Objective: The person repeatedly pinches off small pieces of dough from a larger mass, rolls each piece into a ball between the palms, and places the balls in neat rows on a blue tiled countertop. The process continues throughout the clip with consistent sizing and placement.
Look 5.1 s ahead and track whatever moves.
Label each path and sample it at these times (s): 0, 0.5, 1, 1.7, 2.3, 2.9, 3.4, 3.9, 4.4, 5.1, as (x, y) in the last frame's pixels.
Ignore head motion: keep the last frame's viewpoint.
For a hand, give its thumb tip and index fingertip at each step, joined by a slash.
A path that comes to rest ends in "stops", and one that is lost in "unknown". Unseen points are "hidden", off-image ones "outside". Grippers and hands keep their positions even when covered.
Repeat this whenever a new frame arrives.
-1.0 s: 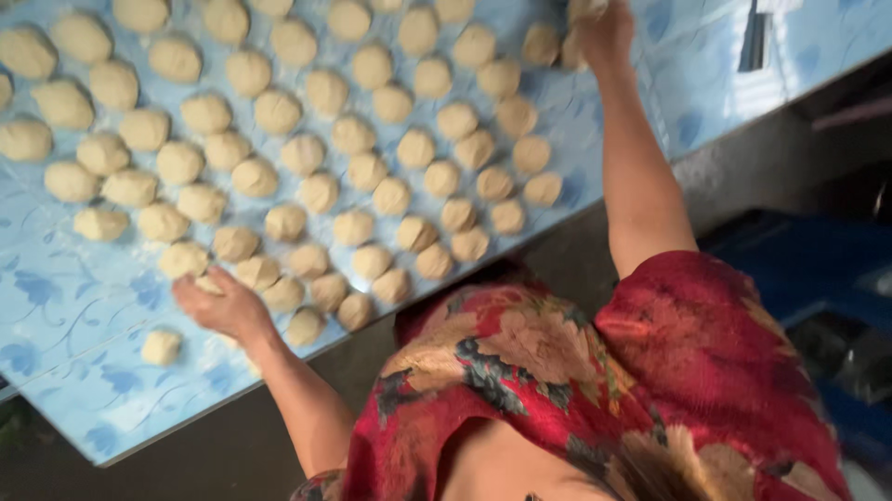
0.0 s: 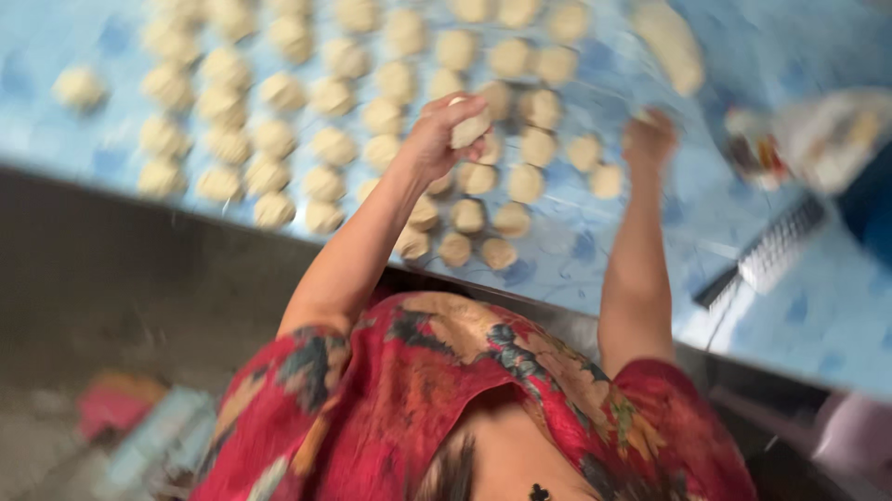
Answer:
small dough ball: (470, 124) (235, 71) (242, 52) (254, 19) stops
small dough ball: (645, 121) (442, 171) (164, 139) (173, 51) (218, 142) stops
small dough ball: (605, 181) (605, 181) (605, 181) (605, 181) (677, 202) (488, 196) (298, 170) (317, 153) (337, 136) (337, 136)
small dough ball: (584, 152) (584, 152) (584, 152) (584, 152) (584, 152) (590, 171) (601, 197) (416, 189) (315, 173) (227, 214)
small dough ball: (79, 88) (79, 88) (79, 88) (79, 88) (79, 88) (79, 88) (79, 88) (79, 88) (277, 163) (293, 201)
left hand: (475, 100)/(486, 100) (235, 47)/(240, 57) unknown
right hand: (637, 118)/(641, 110) (547, 157)/(521, 129) (395, 134)/(375, 130) (406, 171)/(422, 149) (647, 216)/(690, 193) (566, 167)/(586, 145) (617, 177)/(628, 169) (458, 173)/(456, 159) (332, 187)/(323, 149) (668, 183)/(702, 172)

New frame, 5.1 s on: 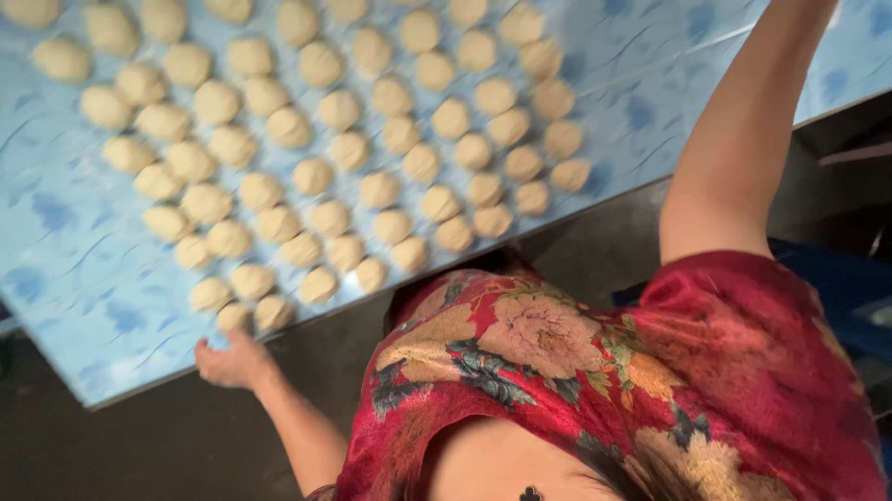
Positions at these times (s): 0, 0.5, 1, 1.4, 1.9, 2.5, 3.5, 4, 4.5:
long dough piece: hidden outside (510, 62) (317, 236) (190, 436) (218, 392) (284, 254) (227, 278) (270, 282)
small dough ball: (233, 319) (184, 401) stops
left hand: (234, 327)/(205, 335) (307, 257)/(278, 238) (275, 197)/(269, 190) (288, 211)/(319, 180) (189, 374)/(200, 315) (259, 397)/(229, 352) (265, 273)/(228, 259) (185, 284)/(215, 267) (236, 245)/(224, 237)
right hand: (507, 32)/outside outside (531, 48)/(517, 22) (356, 201)/(333, 168) (176, 420)/(177, 374) (209, 442)/(142, 457) (264, 226)/(246, 255) (233, 283)/(238, 250) (301, 234)/(316, 231)

